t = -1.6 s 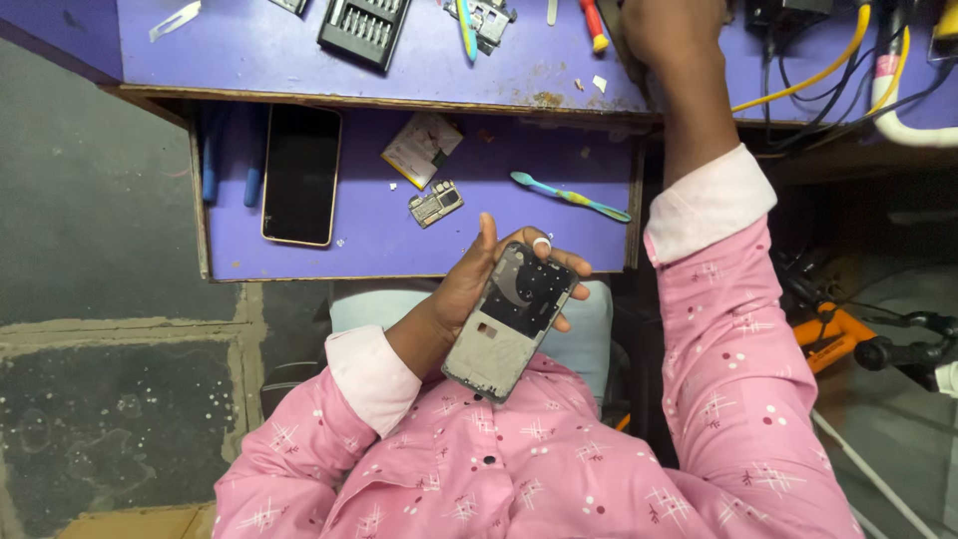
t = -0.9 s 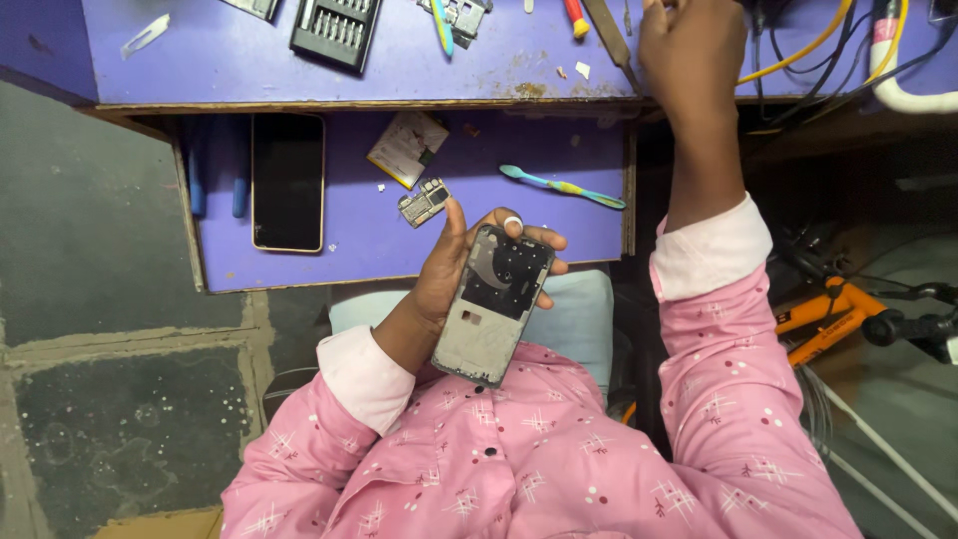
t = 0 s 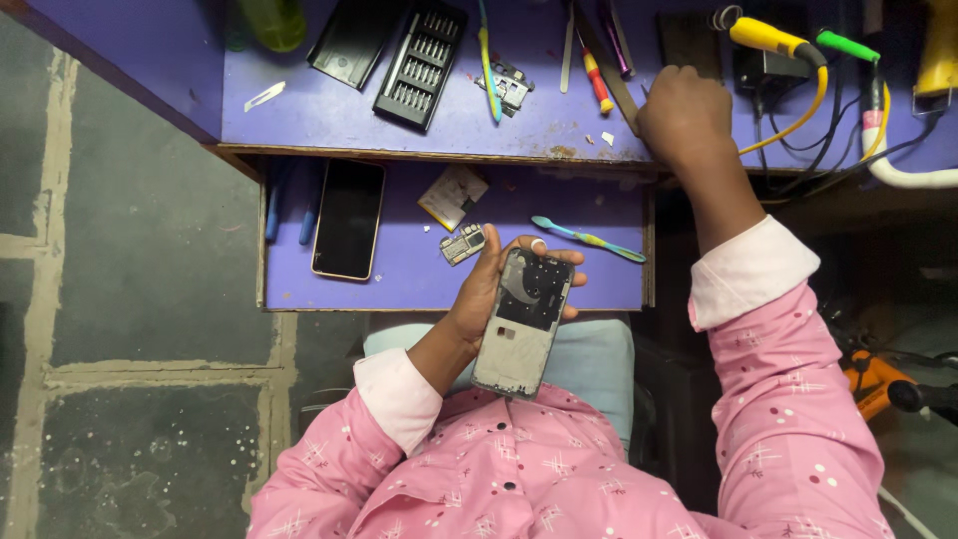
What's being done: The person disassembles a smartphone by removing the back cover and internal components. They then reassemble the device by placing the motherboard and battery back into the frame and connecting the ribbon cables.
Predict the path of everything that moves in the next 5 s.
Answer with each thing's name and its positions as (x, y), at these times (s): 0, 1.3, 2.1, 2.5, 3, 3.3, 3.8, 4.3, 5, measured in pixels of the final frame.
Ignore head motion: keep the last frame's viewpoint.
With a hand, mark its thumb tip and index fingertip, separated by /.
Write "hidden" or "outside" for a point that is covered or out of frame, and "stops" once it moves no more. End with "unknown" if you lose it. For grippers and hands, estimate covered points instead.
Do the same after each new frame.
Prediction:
grey and black smartphone frame: (524, 322) (531, 333) (524, 323) (511, 304) (503, 288) stops
small thin metal blade: (645, 91) (640, 95) (646, 95) (575, 207) (473, 274) (467, 276) (465, 271) (465, 281) (465, 293)
left hand: (485, 225)/(541, 253) (499, 234)/(553, 264) (487, 229)/(541, 256) (471, 225)/(514, 239) (449, 216)/(492, 230) (446, 215)/(490, 229) stops
right hand: (649, 108)/(670, 95) (641, 114)/(663, 113) (647, 103)/(649, 109) (578, 216)/(585, 209) (484, 297)/(486, 283) (479, 298)/(480, 286) (481, 293)/(480, 281) (477, 303)/(477, 289) (477, 310)/(476, 298)

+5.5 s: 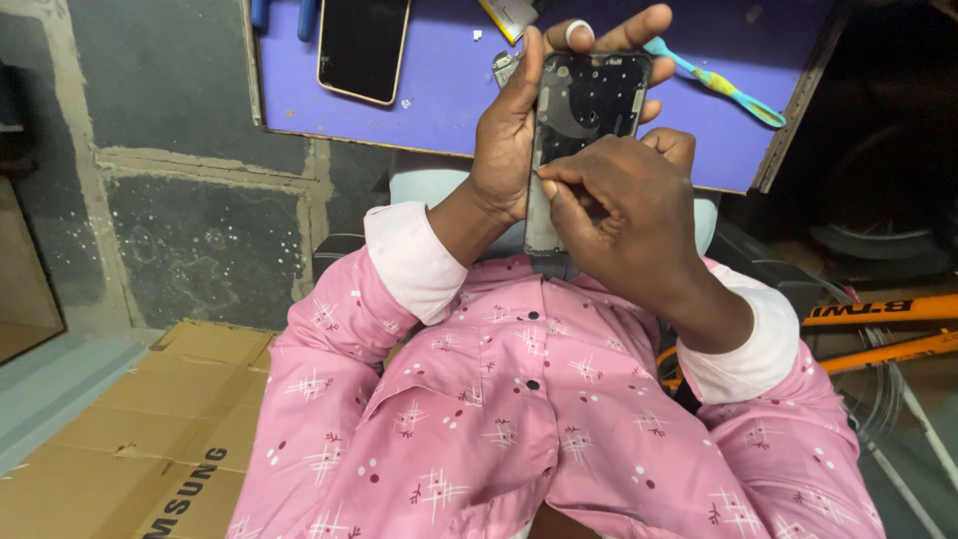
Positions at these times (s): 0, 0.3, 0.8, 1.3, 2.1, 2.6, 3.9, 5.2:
grey and black smartphone frame: (588, 154) (585, 155) (588, 150) (587, 151) (591, 152) (587, 144) (585, 135) (569, 128)
small thin metal blade: (537, 168) (534, 181) (541, 155) (535, 174) (539, 175) (535, 186) (535, 172) (523, 210)
left hand: (524, 28)/(581, 61) (520, 32)/(577, 61) (519, 24)/(578, 60) (522, 22)/(578, 57) (525, 24)/(580, 60) (522, 20)/(580, 55) (512, 19)/(573, 38) (497, 12)/(580, 15)
right hand: (546, 191)/(548, 178) (544, 195)/(546, 183) (551, 176)/(553, 163) (547, 192)/(547, 180) (548, 189)/(551, 179) (544, 199)/(547, 190) (545, 190)/(546, 177) (535, 221)/(536, 213)

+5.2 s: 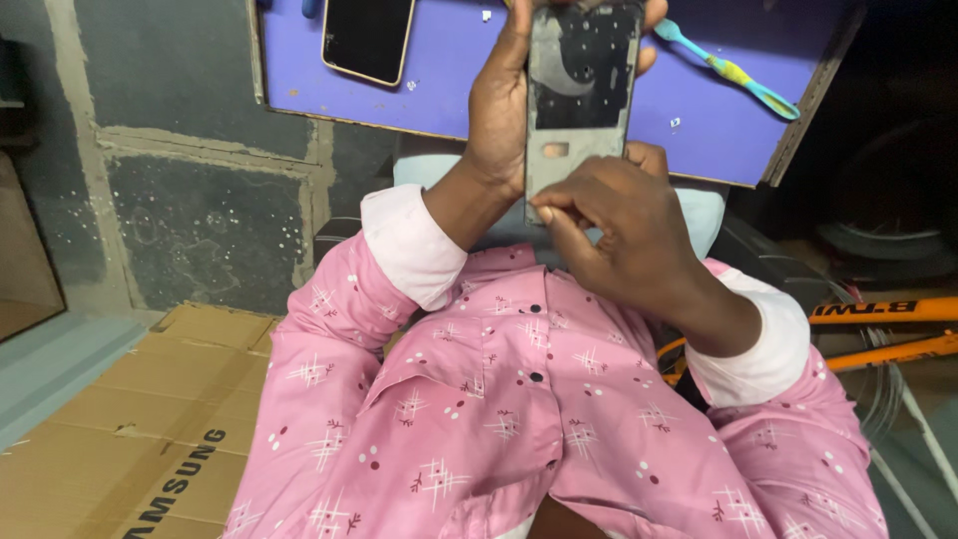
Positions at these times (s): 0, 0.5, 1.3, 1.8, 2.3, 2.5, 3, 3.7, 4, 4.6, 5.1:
grey and black smartphone frame: (579, 117) (629, 67) (694, 132) (676, 85) (665, 75) (664, 74) (649, 57) (639, 35) (635, 33) (626, 40) (618, 36)
small thin metal blade: (530, 201) (588, 115) (624, 261) (591, 202) (589, 178) (590, 173) (578, 168) (574, 123) (572, 119) (563, 146) (562, 128)
left hand: outside (547, 36)/(661, 30) (581, 55)/(776, 56) (572, 6)/(752, 5) (561, 7)/(738, 8) (561, 6)/(735, 11) outside outside outside outside outside
right hand: (542, 212)/(543, 203) (596, 131)/(603, 115) (643, 266)/(653, 253) (603, 221)/(616, 204) (602, 193)/(609, 179) (605, 189)/(612, 175) (588, 188)/(595, 171) (583, 137)/(592, 135) (584, 133)/(592, 131) (573, 157)/(580, 149) (571, 140)/(576, 135)

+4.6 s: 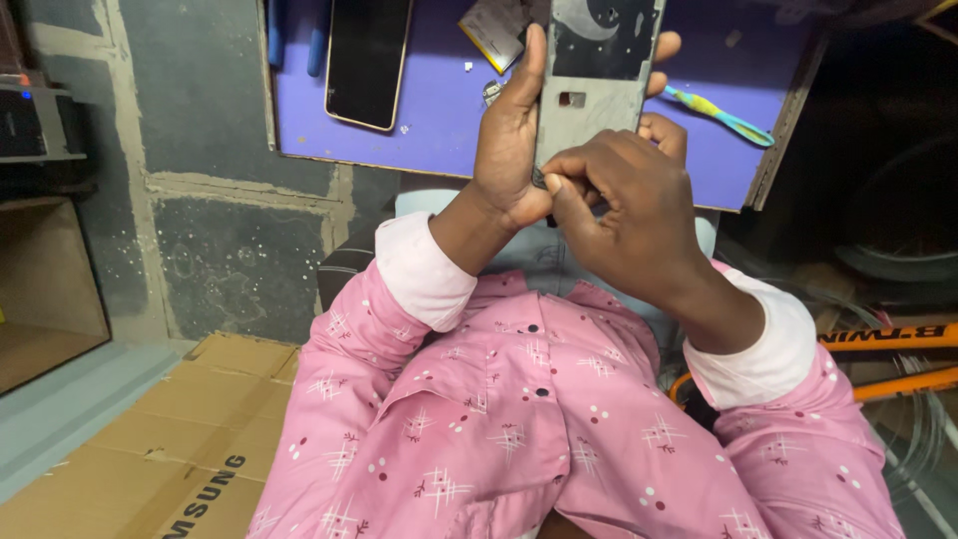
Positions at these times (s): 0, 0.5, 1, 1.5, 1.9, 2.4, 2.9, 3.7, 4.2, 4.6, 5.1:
grey and black smartphone frame: (596, 75) (589, 72) (585, 82) (594, 91) (596, 96) (593, 94) (609, 106) (623, 118) stops
left hand: (527, 26)/(631, 27) (520, 33)/(623, 32) (522, 33)/(620, 34) (537, 39)/(634, 50) (542, 43)/(632, 59) (545, 49)/(627, 56) (564, 64)/(602, 101) (575, 89)/(607, 114) (581, 82)/(608, 114) (586, 81)/(609, 115) (583, 82)/(603, 106)
right hand: (553, 180)/(558, 173) (551, 165)/(555, 161) (541, 189)/(544, 181) (549, 183)/(547, 173) (556, 187)/(550, 177) (578, 167)/(583, 163) (544, 172)/(540, 176) (551, 179)/(552, 181) (562, 173)/(563, 174) stops

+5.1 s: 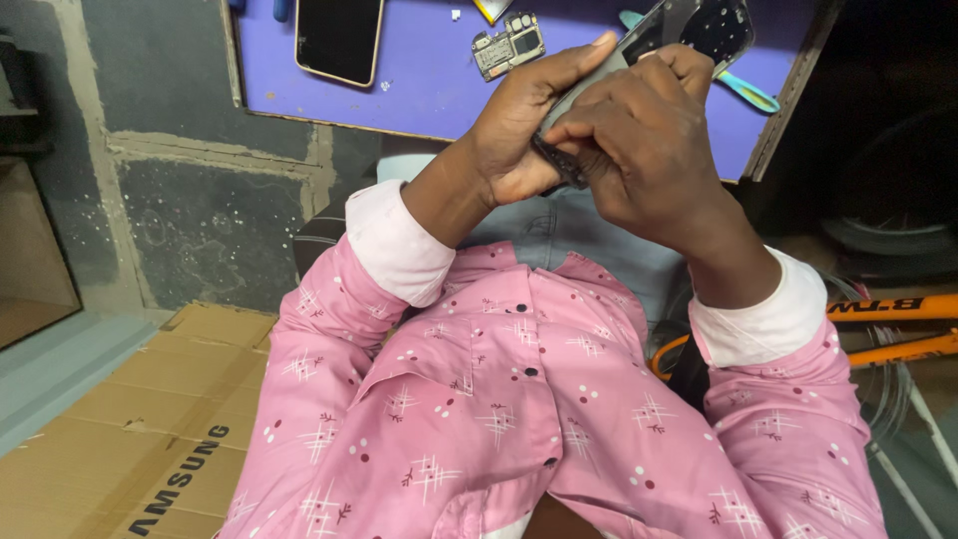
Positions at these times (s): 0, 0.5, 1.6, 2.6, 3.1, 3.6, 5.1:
grey and black smartphone frame: (644, 82) (642, 80) (629, 66) (622, 69) (623, 85) (631, 133) (534, 85)
left hand: (594, 40)/(614, 68) (596, 43)/(622, 75) (575, 21)/(608, 54) (574, 19)/(610, 44) (587, 36)/(617, 58) (625, 78)/(647, 110) (404, 23)/outside
right hand: (566, 136)/(566, 137) (573, 139)/(566, 148) (590, 146)/(568, 152) (597, 146)/(568, 161) (600, 157)/(580, 175) (704, 70)/(706, 76) (653, 104)/(658, 85)

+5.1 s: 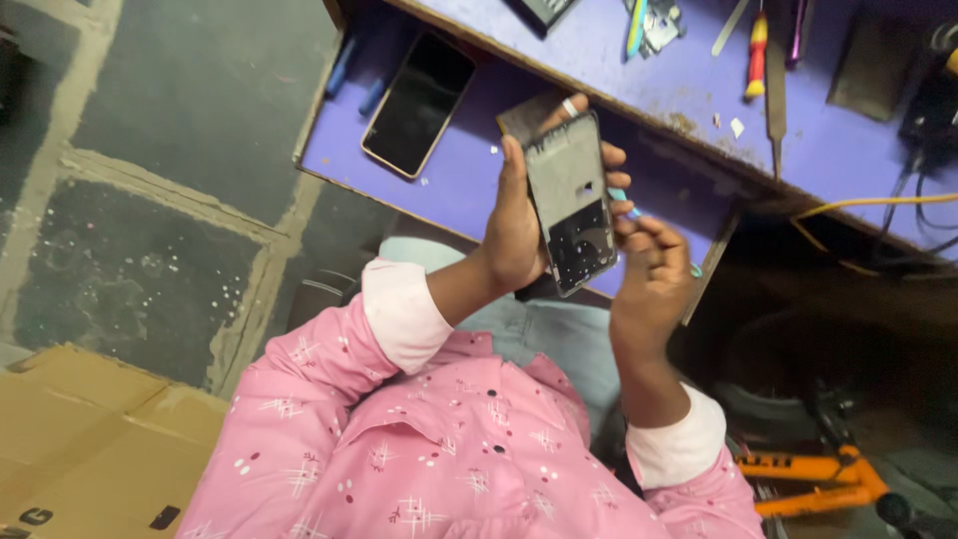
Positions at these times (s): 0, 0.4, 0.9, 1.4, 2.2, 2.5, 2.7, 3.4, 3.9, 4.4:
grey and black smartphone frame: (572, 202) (580, 212) (588, 212) (590, 211) (594, 228) (593, 238) (588, 240) (584, 242) (579, 238) (576, 236)
small thin metal blade: (617, 219) (579, 191) (564, 188) (553, 195) (560, 190) (568, 191) (574, 186) (574, 187) (552, 212) (547, 231)
left hand: (499, 141)/(581, 102) (518, 158)/(586, 129) (529, 164)/(603, 147) (525, 168)/(608, 150) (533, 162)/(615, 156) (545, 158)/(619, 175) (547, 161)/(626, 173) (550, 153)/(623, 175) (541, 148)/(618, 166) (536, 146)/(612, 162)
right hand: (639, 236)/(642, 224) (582, 207)/(595, 198) (562, 201)/(577, 195) (552, 209)/(564, 204) (562, 206)/(573, 196) (568, 202)/(576, 194) (577, 197)/(585, 188) (578, 199)/(584, 194) (560, 221)/(565, 217) (556, 238)/(557, 234)

